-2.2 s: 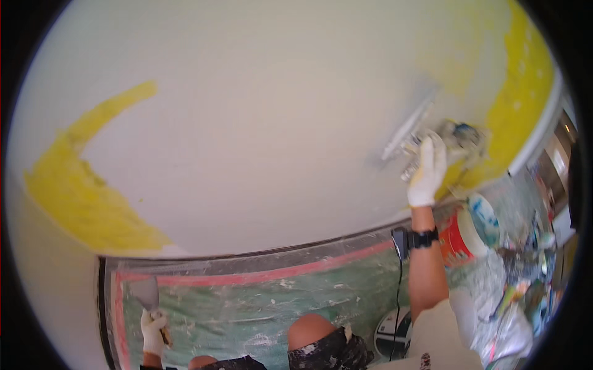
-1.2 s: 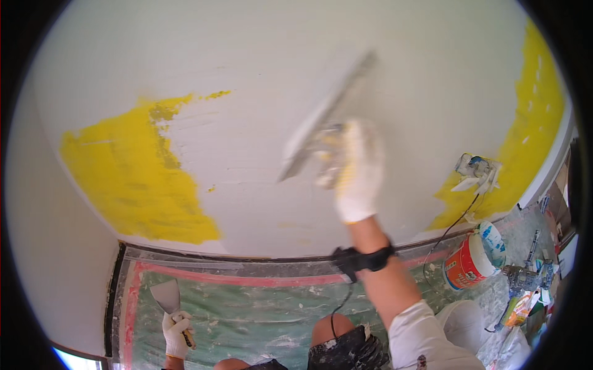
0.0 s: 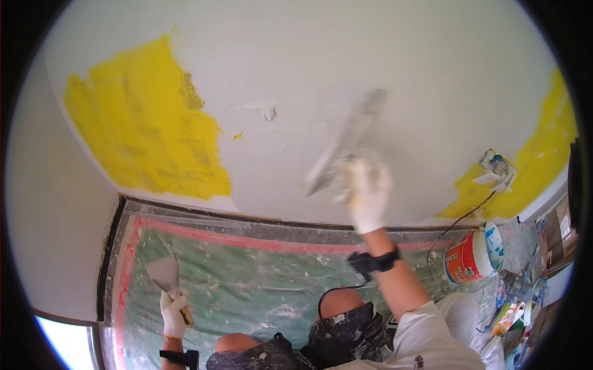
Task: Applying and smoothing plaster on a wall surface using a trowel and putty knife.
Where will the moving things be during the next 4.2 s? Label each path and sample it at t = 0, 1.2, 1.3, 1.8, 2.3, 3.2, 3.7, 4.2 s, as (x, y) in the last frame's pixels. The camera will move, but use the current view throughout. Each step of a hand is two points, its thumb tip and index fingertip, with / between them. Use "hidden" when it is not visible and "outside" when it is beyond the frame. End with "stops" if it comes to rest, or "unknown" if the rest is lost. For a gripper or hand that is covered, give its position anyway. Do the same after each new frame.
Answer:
rectangular steel plastering trowel: (346, 143) (361, 182) (417, 195) (396, 181) (206, 176) (456, 269) (424, 340) (414, 354)
putty knife with yellow handle: (169, 281) (184, 297) (185, 286) (181, 297) (175, 315) (270, 258) (278, 222) (254, 222)
left hand: (183, 298)/(180, 294) (196, 313)/(193, 307) (196, 303)/(194, 298) (193, 315)/(191, 309) (181, 325)/(186, 324) (266, 280)/(271, 270) (278, 239)/(273, 235) (254, 242)/(261, 235)
right hand: (357, 161)/(358, 152) (367, 199)/(366, 192) (420, 206)/(419, 201) (391, 198)/(398, 191) (212, 198)/(218, 193) (466, 274)/(463, 272) (426, 331)/(427, 334) (410, 351)/(405, 352)

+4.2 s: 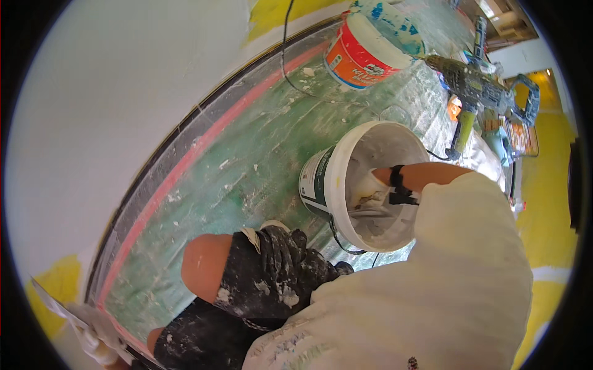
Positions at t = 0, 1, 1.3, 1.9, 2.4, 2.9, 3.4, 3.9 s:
rectangular steel plastering trowel: (369, 207) (156, 267) (104, 305) (96, 290) (49, 308) (90, 356) (111, 352) (130, 223)
putty knife with yellow handle: (74, 319) (113, 321) (110, 339) (111, 354) outside hidden (85, 355) outside
left hand: (88, 333)/(88, 306) (124, 344)/(127, 331) (126, 357)/(128, 346) (124, 367)/(127, 358) outside unknown
right hand: (362, 207)/(356, 209) (160, 272)/(145, 259) (108, 305)/(102, 308) (105, 290)/(102, 284) (80, 326)/(79, 327) (101, 360)/(86, 361) (110, 348)/(95, 351) (136, 235)/(124, 230)

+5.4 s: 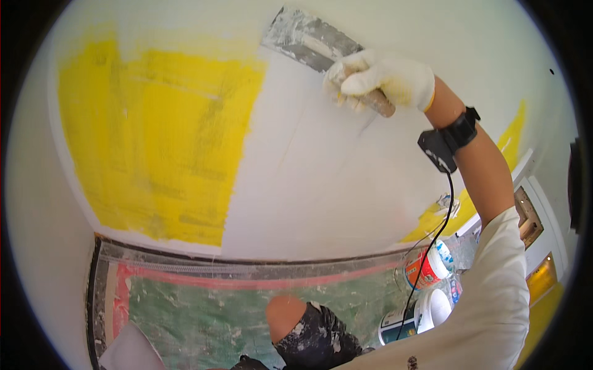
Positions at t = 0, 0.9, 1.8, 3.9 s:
rectangular steel plastering trowel: (320, 51) (263, 218) (209, 254) (229, 235)
putty knife with yellow handle: (132, 351) (247, 320) (207, 307) outside
left hand: outside (244, 343)/(238, 344) (208, 336)/(210, 332) outside
right hand: (341, 90)/(334, 92) (279, 211)/(262, 221) (234, 210)/(223, 236) (234, 252)/(232, 247)

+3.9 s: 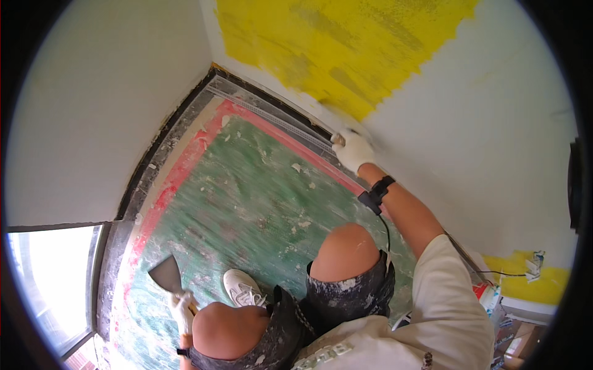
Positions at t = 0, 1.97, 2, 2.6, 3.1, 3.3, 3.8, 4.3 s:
rectangular steel plastering trowel: (341, 125) (273, 203) (282, 198) (350, 185) (380, 149) (457, 91) (538, 162) (374, 193)
putty knife with yellow handle: (170, 282) (246, 227) (249, 226) (171, 217) (162, 224) (195, 181) (192, 168) (138, 201)
left hand: (189, 294)/(185, 291) (225, 235)/(223, 235) (220, 233)/(220, 233) (170, 239)/(183, 227) (161, 247)/(169, 244) (186, 204)/(194, 203) (186, 198)/(200, 186) (134, 222)/(141, 218)
right hand: (336, 145)/(338, 139) (295, 174)/(297, 212) (301, 178)/(304, 211) (339, 201)/(341, 194) (365, 173)/(370, 165) (438, 137)/(440, 121) (516, 192)/(519, 177) (363, 207)/(365, 199)

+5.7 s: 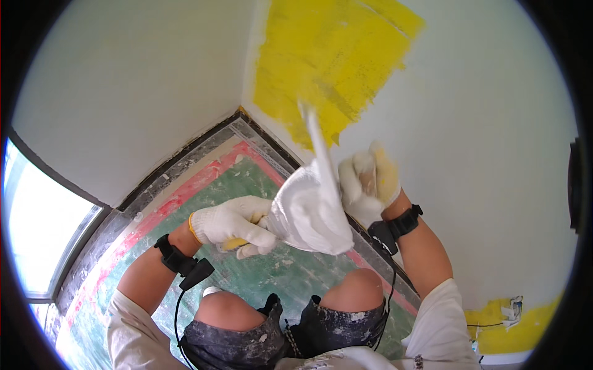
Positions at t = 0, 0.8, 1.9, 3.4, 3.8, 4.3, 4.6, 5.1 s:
rectangular steel plastering trowel: (324, 171) (287, 202) outside (446, 141) (418, 322) outside outside outside
putty knife with yellow handle: (292, 217) (267, 177) (195, 212) (265, 162) (392, 289) (423, 255) (439, 251) (400, 235)
left hand: (277, 243)/(269, 247) (242, 197)/(262, 160) (203, 227)/(201, 225) (231, 167)/(236, 181) (377, 285)/(366, 288) (417, 266)/(411, 258) (433, 270)/(424, 254) (403, 261)/(388, 227)
right hand: (376, 139)/(363, 170) (288, 191)/(279, 165) outside (487, 177)/(467, 161) outside/(426, 362) outside outside outside

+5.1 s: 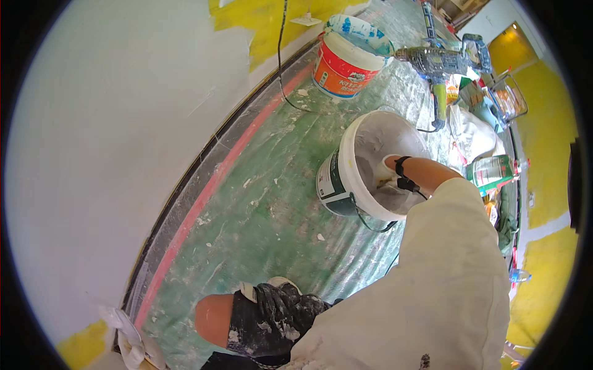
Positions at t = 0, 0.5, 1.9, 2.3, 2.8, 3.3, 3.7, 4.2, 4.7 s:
rectangular steel plastering trowel: (385, 182) (418, 187) (150, 350) outside (165, 368) hidden hidden hidden (94, 331)
putty knife with yellow handle: (122, 326) (132, 287) outside outside (168, 361) (196, 347) (197, 346) (193, 352) (187, 347)
left hand: (135, 344)/(125, 312) (140, 315)/(142, 283) outside outside (181, 364)/(166, 357) (208, 349)/(207, 347) (209, 349)/(209, 347) (207, 350)/(206, 350) (201, 348)/(199, 347)
right hand: (378, 184)/(383, 186) (429, 177)/(426, 179) outside/(184, 366) outside outside unknown

